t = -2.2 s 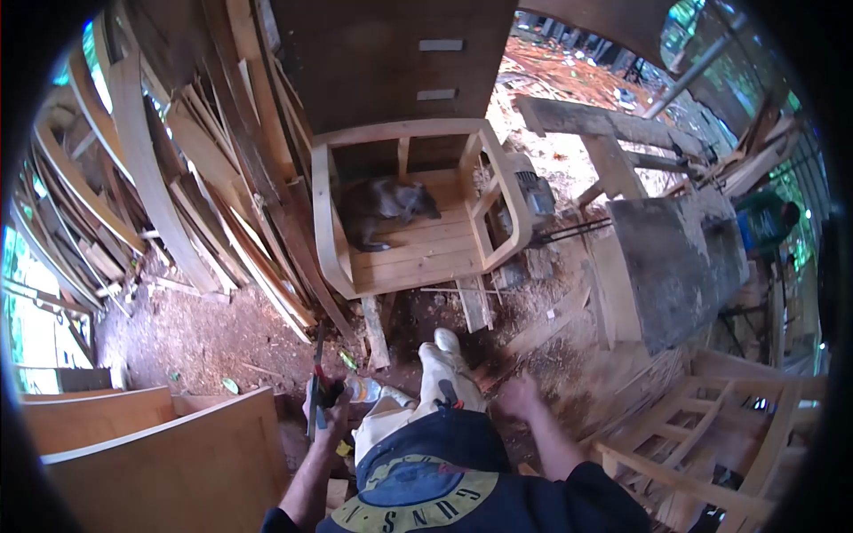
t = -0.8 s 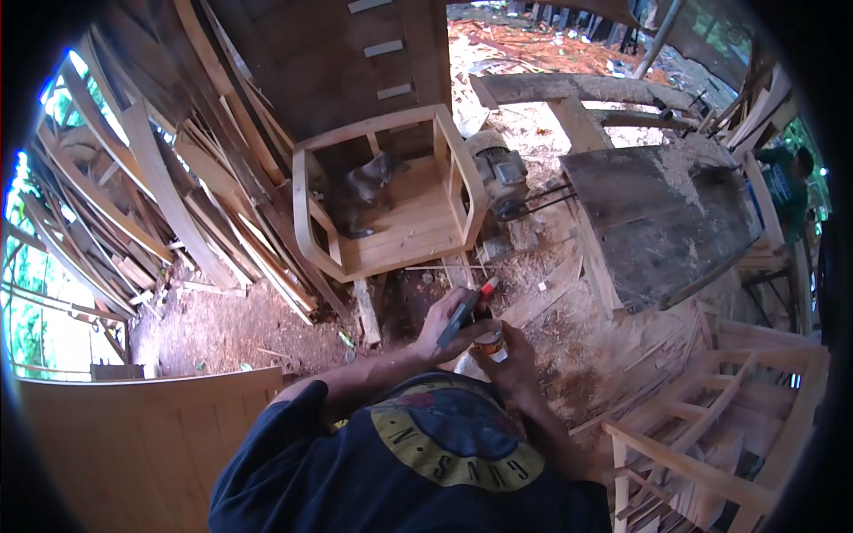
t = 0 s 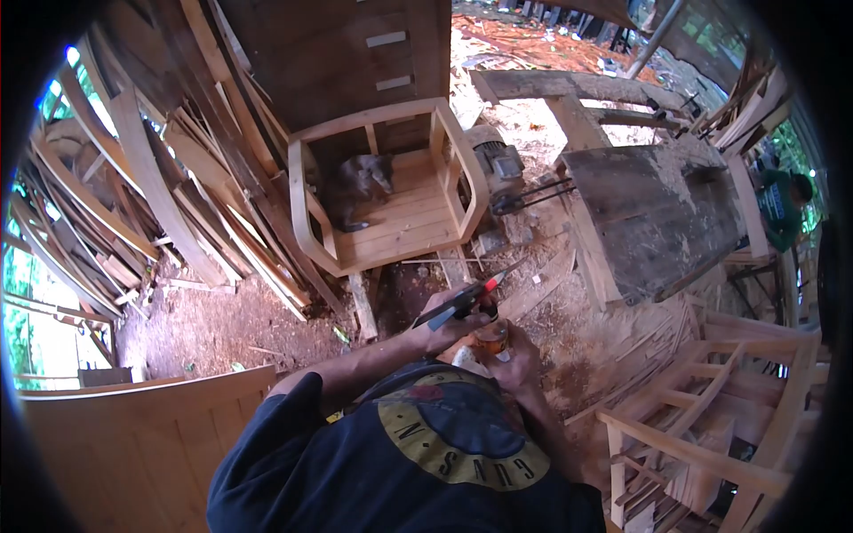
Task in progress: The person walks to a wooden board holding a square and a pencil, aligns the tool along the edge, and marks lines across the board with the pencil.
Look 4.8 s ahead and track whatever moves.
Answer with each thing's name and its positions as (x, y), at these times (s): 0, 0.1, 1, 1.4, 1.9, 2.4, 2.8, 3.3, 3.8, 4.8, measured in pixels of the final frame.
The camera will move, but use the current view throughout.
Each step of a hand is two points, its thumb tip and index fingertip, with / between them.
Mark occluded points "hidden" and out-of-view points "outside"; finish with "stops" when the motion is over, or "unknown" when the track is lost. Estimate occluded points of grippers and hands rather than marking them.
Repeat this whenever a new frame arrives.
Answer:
metal try square with blue handle: (460, 301) (458, 303) (453, 309) (446, 307) (459, 328) (572, 358) (648, 397) (657, 430) (640, 392) (697, 393)
red pencil: (489, 285) (489, 287) (485, 287) (478, 284) (490, 315) (589, 361) (653, 402) (659, 439) (649, 401) (704, 395)
small plastic bottle with orange label and black cap: (492, 336) (490, 336) (481, 343) (478, 339) (486, 361) (564, 402) (661, 480) hidden hidden hidden
left hand: (488, 321)/(485, 305) (484, 322)/(484, 307) (486, 322)/(482, 297) (478, 323)/(470, 299) (492, 351)/(489, 324) (575, 389)/(575, 375) (645, 417)/(644, 406) (652, 446)/(648, 444) (640, 406)/(642, 401) (700, 402)/(697, 396)
right hand: (474, 352)/(498, 321) (473, 353)/(496, 321) (466, 355)/(490, 321) (464, 354)/(490, 325) (472, 372)/(494, 345) (546, 415)/(568, 391) (652, 481)/(666, 477) unknown

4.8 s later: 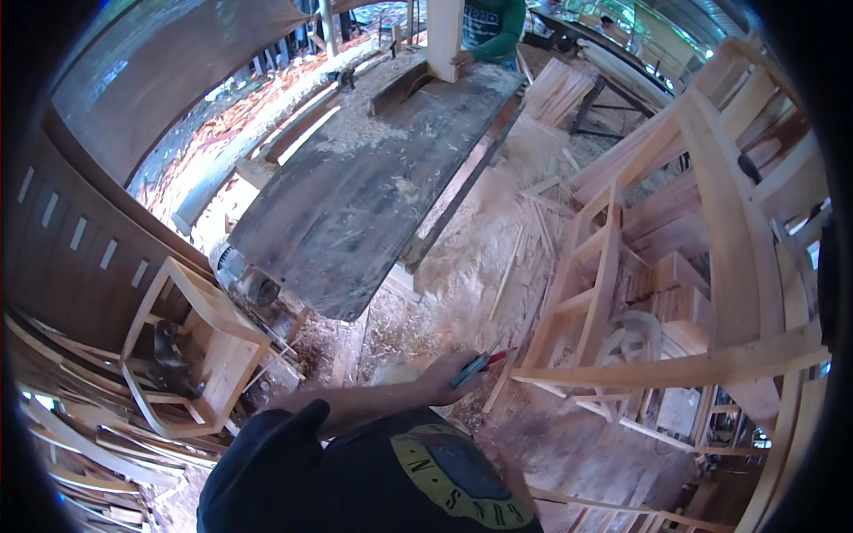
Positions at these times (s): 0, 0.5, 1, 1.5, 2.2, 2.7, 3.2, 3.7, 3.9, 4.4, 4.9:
metal try square with blue handle: (471, 370) (496, 275) (528, 195) (580, 138) (595, 106) (581, 70) (566, 52) (571, 41) (564, 34) (524, 19) (514, 17)
red pencil: (493, 360) (513, 266) (538, 191) (588, 138) (602, 107) (589, 71) (571, 52) (574, 40) (566, 34) (526, 18) (516, 16)
left hand: (484, 380)/(481, 369) (513, 279)/(508, 277) (541, 198)/(536, 201) (592, 141)/(586, 146) (605, 108)/(601, 113) (591, 70)/(587, 76) (574, 54)/(573, 58) (576, 41)/(575, 44) (570, 35)/(567, 37) (530, 20)/(529, 23) (518, 17)/(518, 20)
right hand: (498, 441)/(501, 444) (545, 310)/(542, 313) (542, 339)/(544, 343) (577, 261)/(574, 265) (599, 171)/(596, 176) (594, 166)/(592, 174) (588, 127)/(588, 133) (604, 113)/(603, 116) (598, 112)/(597, 114) (581, 93)/(580, 94) (552, 63)/(552, 66)

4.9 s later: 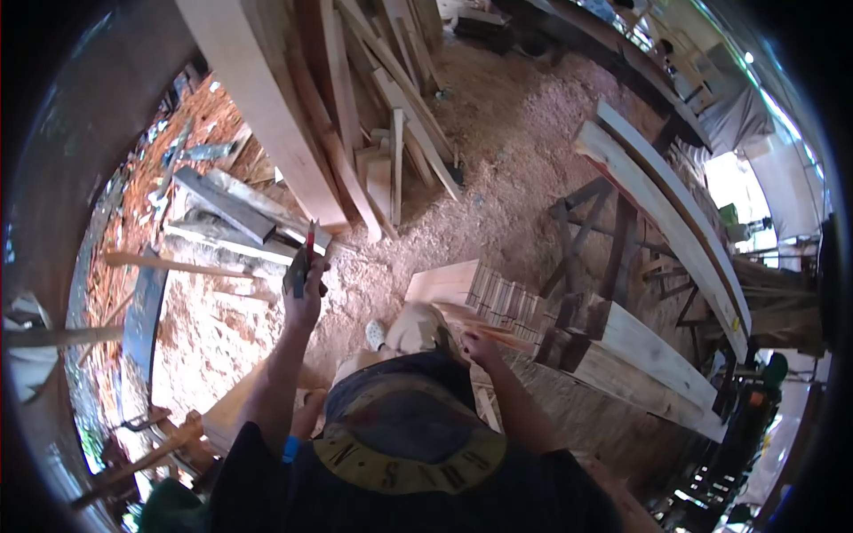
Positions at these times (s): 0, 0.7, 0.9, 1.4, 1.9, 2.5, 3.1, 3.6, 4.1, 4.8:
metal try square with blue handle: (299, 268) (437, 77) (471, 49) (540, 35) (576, 23) (646, 46) (686, 87) (716, 135) (726, 161) (737, 200)
red pencil: (311, 243) (453, 70) (486, 50) (552, 38) (584, 28) (651, 54) (688, 95) (717, 141) (725, 165) (717, 203)
left hand: (316, 259)/(320, 260) (455, 80)/(452, 85) (488, 54)/(487, 60) (552, 41)/(550, 44) (585, 29)/(582, 32) (650, 54)/(648, 57) (687, 93)/(684, 96) (717, 138)/(713, 141) (725, 161)/(722, 162) (737, 201)/(736, 207)
right hand: (463, 341)/(462, 340) (515, 188)/(514, 192) (526, 145)/(527, 149) (560, 86)/(557, 97) (594, 76)/(597, 85) (593, 126)/(584, 130) (601, 126)/(592, 124) (654, 144)/(650, 144) (719, 155)/(718, 158) (715, 193)/(714, 197)

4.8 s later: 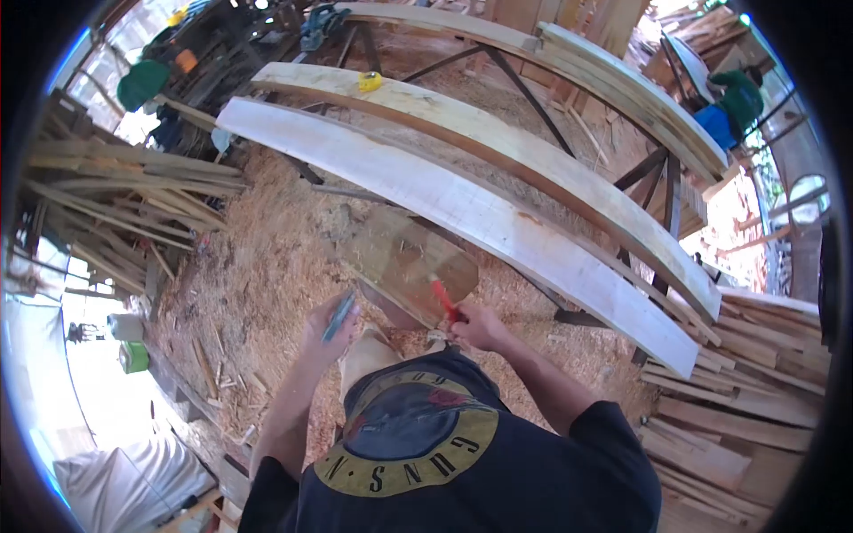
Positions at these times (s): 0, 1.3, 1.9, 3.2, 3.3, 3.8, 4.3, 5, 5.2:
metal try square with blue handle: (340, 314) (409, 196) (419, 205) stops
red pencil: (446, 301) (443, 339) (431, 352) (428, 323) (428, 315) (426, 277) (433, 271) stops
left hand: (355, 307)/(350, 294) (406, 205)/(407, 197) (419, 214)/(421, 206) stops
right hand: (452, 325)/(448, 318) (430, 338)/(433, 345) (419, 346)/(421, 356) (416, 322)/(420, 327) (418, 311)/(422, 317) (417, 284)/(419, 284) (425, 276)/(428, 275) (428, 267)/(428, 263) (430, 267)/(429, 265)

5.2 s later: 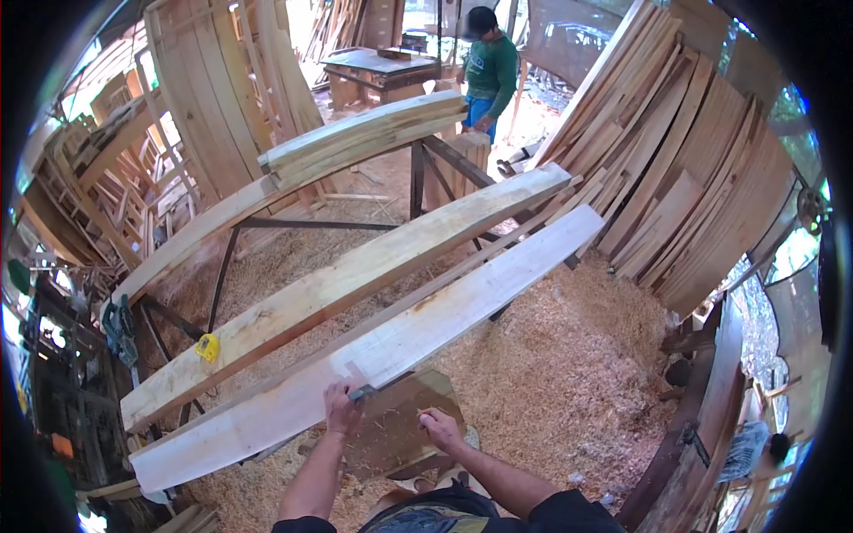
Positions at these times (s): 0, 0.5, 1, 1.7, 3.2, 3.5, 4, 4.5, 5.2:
red pencil: (424, 413) (415, 409) (417, 419) (412, 418) (390, 401) (385, 398) (384, 398) (389, 399) (405, 422)
right hand: (421, 413)/(417, 413) (413, 409)/(408, 410) (416, 412)/(412, 419) (409, 414)/(405, 410) (393, 405)/(390, 400) (387, 401)/(384, 395) (386, 401)/(383, 396) (388, 403)/(387, 400) (397, 412)/(394, 410)

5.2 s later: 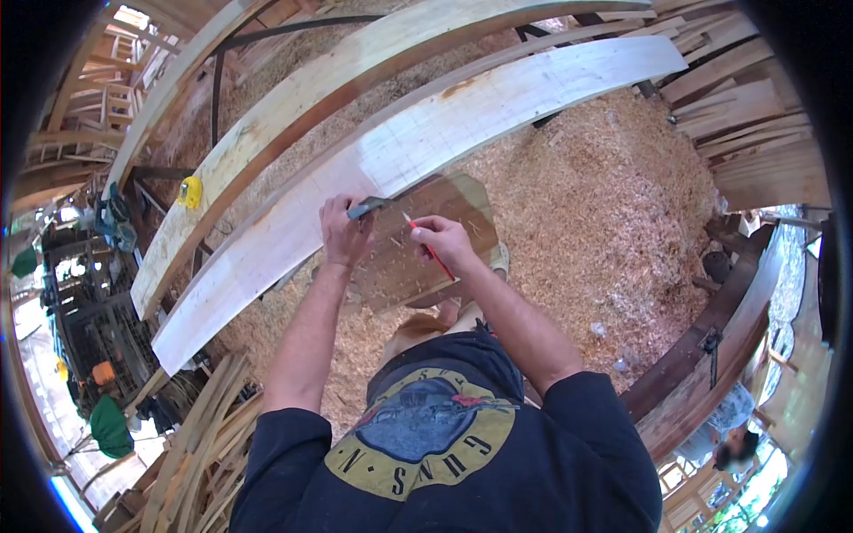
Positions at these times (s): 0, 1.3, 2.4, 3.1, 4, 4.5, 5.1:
metal try square with blue handle: (367, 205) (355, 214) (357, 215) (356, 215) (356, 215) (357, 214) (345, 235)
red pencil: (425, 244) (423, 247) (407, 233) (396, 221) (400, 215) (394, 215) (491, 271)
left hand: (374, 211)/(369, 203) (364, 220)/(358, 212) (360, 220)/(356, 212) (360, 220)/(357, 212) (362, 219)/(358, 213) (361, 218)/(358, 212) (353, 243)/(347, 239)
right hand: (414, 232)/(412, 228) (420, 248)/(418, 241) (392, 223)/(393, 219) (396, 225)/(393, 222) (395, 221)/(392, 215) (395, 221)/(394, 216) (489, 273)/(487, 269)

